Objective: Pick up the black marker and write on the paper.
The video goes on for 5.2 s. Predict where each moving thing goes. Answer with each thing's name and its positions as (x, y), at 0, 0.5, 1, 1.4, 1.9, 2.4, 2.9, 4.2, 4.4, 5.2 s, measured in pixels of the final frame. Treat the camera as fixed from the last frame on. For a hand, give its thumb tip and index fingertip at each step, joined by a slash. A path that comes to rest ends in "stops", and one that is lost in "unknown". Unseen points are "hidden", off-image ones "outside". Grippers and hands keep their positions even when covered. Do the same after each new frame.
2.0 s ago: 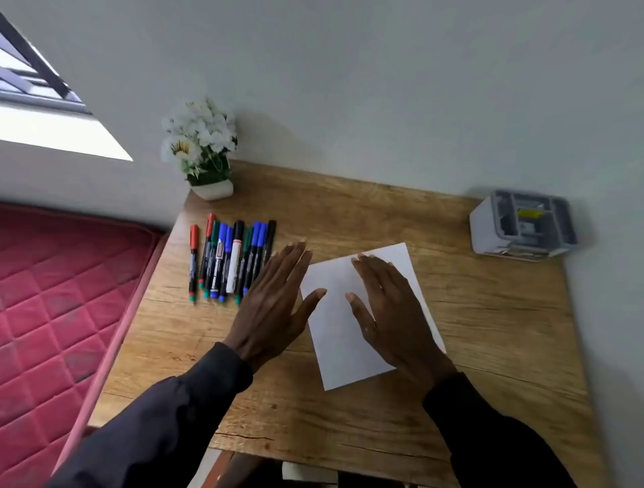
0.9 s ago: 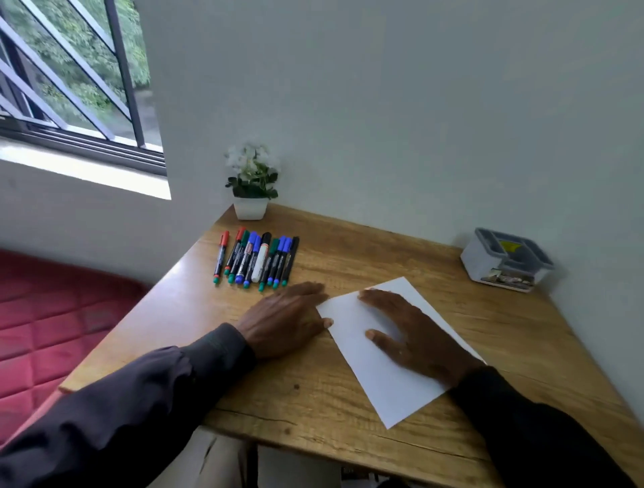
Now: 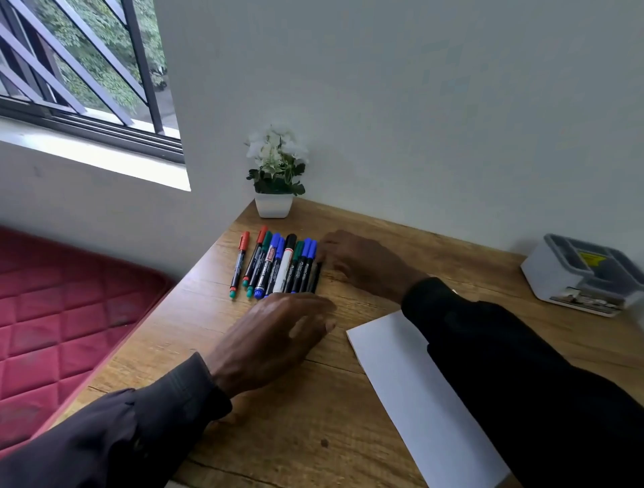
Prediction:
black marker with green end: (316, 274) (384, 249) (447, 251) (438, 271) (461, 322) (431, 353) (445, 355) (436, 356) stops
black marker cap: (340, 251) (364, 254) (394, 259) (379, 263) (375, 276) (382, 284) (377, 279) stops
blue marker with green end: (307, 268) (307, 268) (307, 268) (307, 268) (307, 268) (307, 268) (315, 274) (331, 280) stops
blue marker cap: (312, 249) (312, 249) (312, 249) (312, 249) (312, 249) (312, 249) (324, 254) (349, 269) stops
white sheet of paper: (438, 387) (438, 387) (438, 387) (438, 387) (438, 387) (451, 388) (461, 388) (454, 379) stops
left hand: (333, 322)/(341, 301) (349, 307)/(353, 287) (407, 275)/(414, 257) (397, 278)/(396, 274) (382, 281)/(377, 270) (373, 280)/(379, 265) (374, 341)/(387, 321) (370, 337)/(388, 315) stops
right hand: (337, 260)/(315, 250) (398, 254)/(388, 248) (426, 262)/(426, 255) (422, 257)/(406, 272) (430, 306)/(424, 293) (400, 349)/(404, 311) (414, 353)/(416, 315) (381, 346)/(381, 353) (380, 347)/(380, 351) (383, 349)/(385, 355)

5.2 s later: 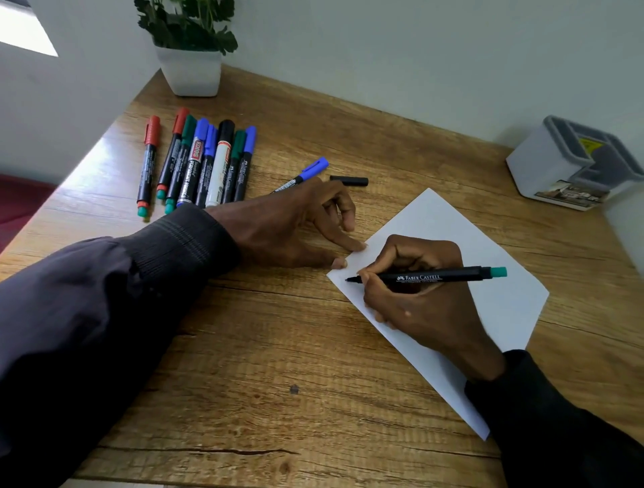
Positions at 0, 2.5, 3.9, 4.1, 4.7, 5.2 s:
black marker with green end: (428, 276) (422, 258) (428, 256) (428, 256) (432, 254) (433, 252)
right hand: (361, 271)/(364, 279) (357, 263)/(357, 261) (363, 259)/(361, 262) (363, 258)/(361, 263) (370, 255)/(368, 257) (372, 252)/(369, 254)

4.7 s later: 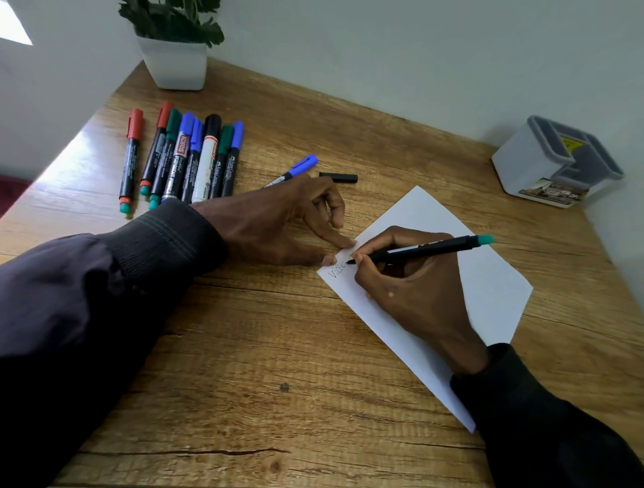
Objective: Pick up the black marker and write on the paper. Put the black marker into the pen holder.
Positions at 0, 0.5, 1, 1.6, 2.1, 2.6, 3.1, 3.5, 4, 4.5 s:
black marker with green end: (421, 251) (422, 249) (423, 247) (438, 244) (479, 222) (480, 206) (502, 222) (483, 214) (482, 199) (501, 143)
black marker cap: (339, 178) (339, 178) (339, 178) (339, 178) (339, 178) (345, 176) (373, 163) (388, 173) (416, 177) (487, 104)
left hand: (336, 258)/(357, 234) (337, 258)/(355, 228) (334, 255)/(345, 217) (334, 258)/(355, 231) (339, 245)/(355, 224) (346, 179)/(347, 165) (360, 161)/(373, 155) (383, 173)/(387, 180) (408, 173)/(435, 179) (484, 117)/(477, 105)
right hand: (360, 252)/(358, 254) (361, 249)/(359, 251) (364, 247)/(361, 247) (374, 244)/(371, 247) (419, 209)/(408, 209) (473, 193)/(448, 191) (489, 217)/(487, 197) (467, 212)/(471, 196) (451, 192)/(460, 181) (479, 160)/(483, 151)

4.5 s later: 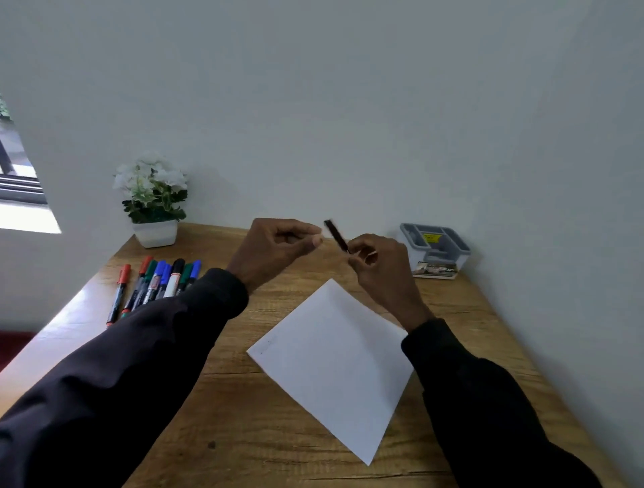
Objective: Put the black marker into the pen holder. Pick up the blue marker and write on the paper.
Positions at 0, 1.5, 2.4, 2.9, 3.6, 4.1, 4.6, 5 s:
black marker with green end: (346, 249) (415, 219) stops
black marker cap: (333, 229) (422, 205) stops
blue marker with green end: (216, 293) (216, 293) (207, 304) (244, 276) (301, 265) (319, 266) (332, 292) (326, 301)
blue marker cap: (243, 280) (243, 280) (234, 274) (228, 270) (269, 264) (274, 269) (259, 285) (256, 282)
left hand: (319, 239)/(319, 233) (270, 241)/(275, 240) (199, 263)/(198, 261) (209, 269)/(211, 258) (267, 267)/(269, 258) (269, 272)/(271, 263) (260, 281)/(257, 276) (261, 282)/(267, 273)
right hand: (346, 259)/(345, 253) (427, 203)/(430, 204) (219, 284)/(222, 289) (248, 279)/(242, 271) (300, 252)/(286, 263) (305, 255)/(283, 269) (302, 298)/(299, 301) (296, 307)/(295, 312)

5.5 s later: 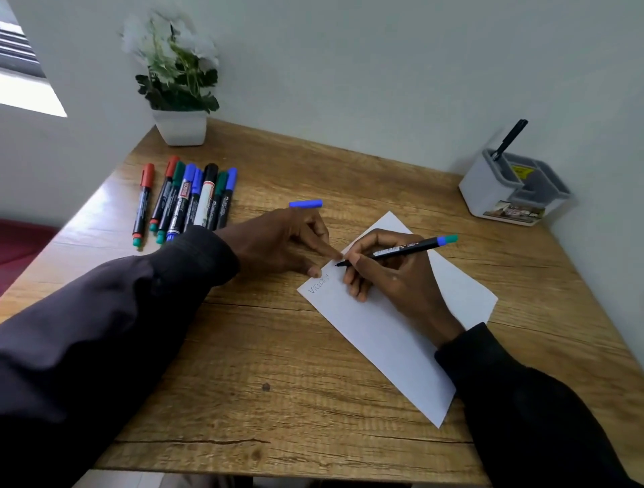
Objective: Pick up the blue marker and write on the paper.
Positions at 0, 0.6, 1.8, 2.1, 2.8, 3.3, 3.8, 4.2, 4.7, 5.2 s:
left hand: (321, 271)/(344, 254) (321, 270)/(331, 251) (322, 271)/(333, 257) (321, 270)/(332, 254) (322, 271)/(335, 253) stops

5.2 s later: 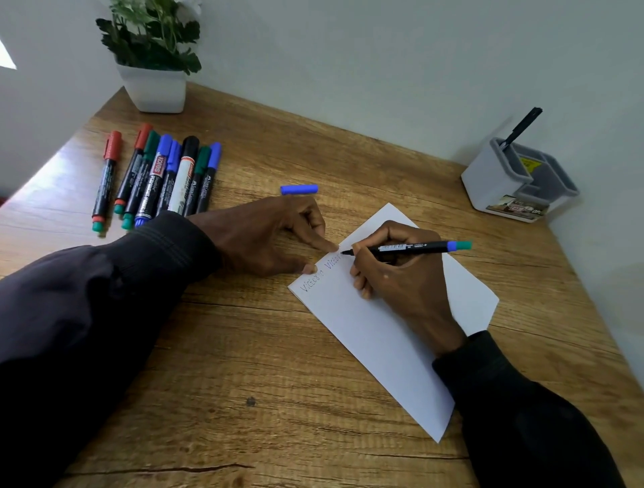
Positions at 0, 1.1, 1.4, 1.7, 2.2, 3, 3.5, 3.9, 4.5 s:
blue marker with green end: (408, 249) (431, 233) (439, 229) (439, 222) (428, 211) (402, 206) (415, 205) (425, 179) (594, 118)
blue marker cap: (299, 189) (299, 189) (299, 189) (299, 189) (302, 185) (345, 189) (364, 183) (406, 130) (630, 96)
left hand: (314, 269)/(335, 248) (315, 267)/(340, 244) (318, 250)/(341, 226) (297, 188)/(303, 165) (298, 183)/(301, 171) (341, 193)/(347, 181) (358, 178)/(364, 178) (415, 132)/(410, 124) (436, 137)/(432, 136)
right hand: (356, 245)/(357, 254) (382, 228)/(378, 235) (393, 217)/(382, 221) (406, 208)/(398, 211) (420, 201)/(408, 198) (417, 203)/(408, 202) (418, 200)/(415, 204) (421, 187)/(434, 134) (593, 117)/outside

